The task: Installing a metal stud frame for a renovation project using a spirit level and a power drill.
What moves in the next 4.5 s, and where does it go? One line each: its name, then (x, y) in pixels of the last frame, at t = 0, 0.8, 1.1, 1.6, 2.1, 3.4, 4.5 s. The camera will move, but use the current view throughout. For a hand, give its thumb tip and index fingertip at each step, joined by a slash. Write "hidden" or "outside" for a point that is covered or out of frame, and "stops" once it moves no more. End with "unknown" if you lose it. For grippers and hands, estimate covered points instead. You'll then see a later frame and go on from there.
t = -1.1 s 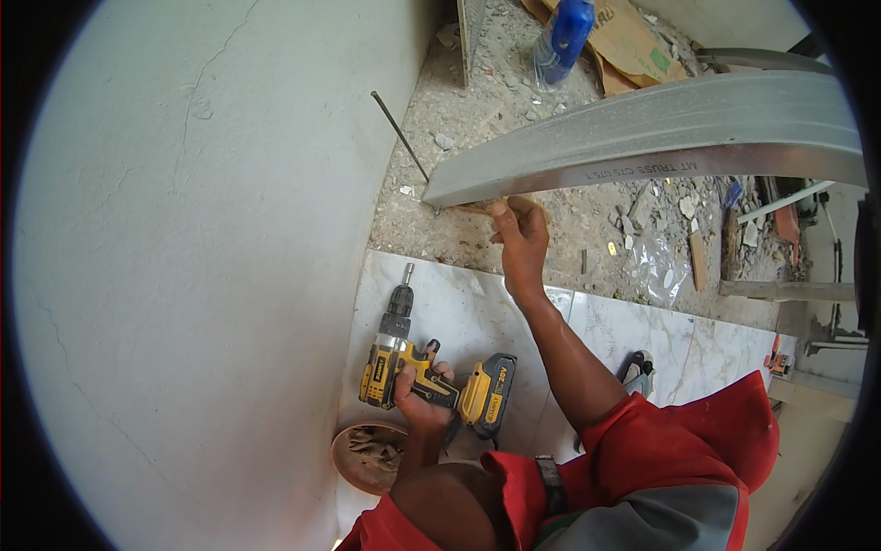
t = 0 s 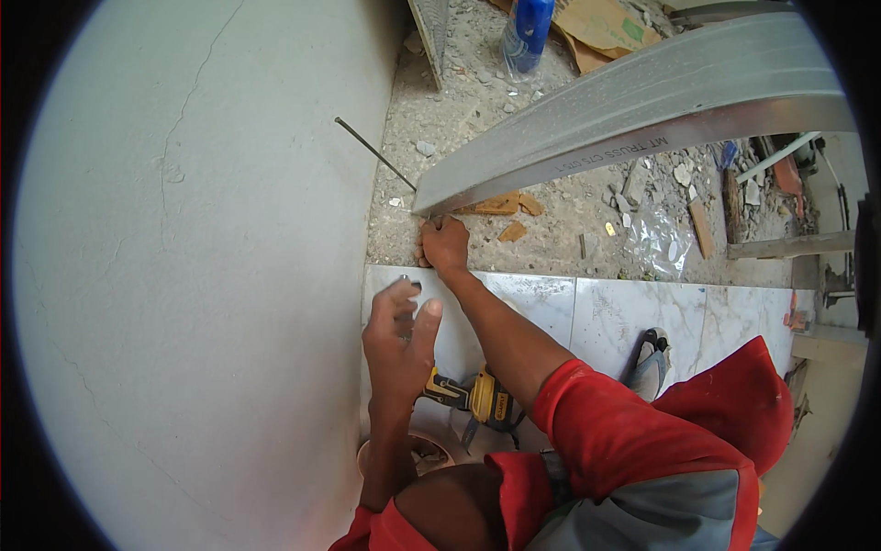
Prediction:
left hand: (449, 308)/(419, 290) (515, 190)/(506, 114) (513, 185)/(500, 113) stops
right hand: (425, 219)/(428, 228) (411, 216)/(427, 204) (407, 228)/(413, 231) (406, 220)/(422, 209) (420, 210)/(426, 209) (413, 212)/(432, 198) (424, 210)/(417, 223)

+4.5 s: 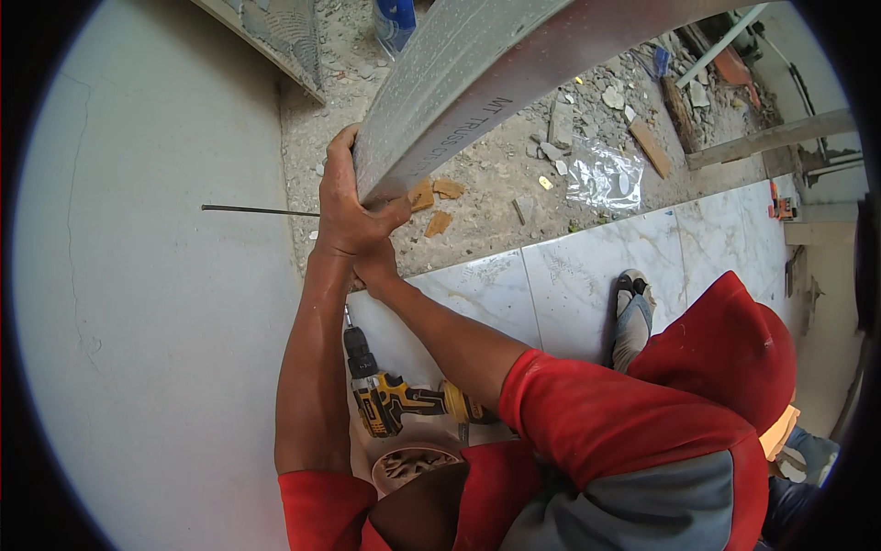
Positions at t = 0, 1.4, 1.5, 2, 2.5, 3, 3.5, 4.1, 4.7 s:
yellow and black cordless drill: (395, 398) (377, 370) (380, 368) (379, 360) (380, 357) (371, 358) (372, 360) (380, 353) (360, 358)
left hand: (405, 191)/(365, 118) (385, 401)/(381, 398) (378, 389)/(380, 384) (374, 374)/(379, 365) (376, 370)/(378, 362) (372, 368)/(378, 369) (368, 370)/(371, 368) (380, 365)/(388, 362) (355, 371)/(368, 372)
right hand: (350, 228)/(350, 242) (395, 370)/(387, 324) (397, 366)/(389, 320) (402, 359)/(392, 314) (403, 356)/(394, 312) (403, 350)/(396, 306) (397, 358)/(389, 309) (409, 348)/(395, 304) (392, 354)/(388, 309)

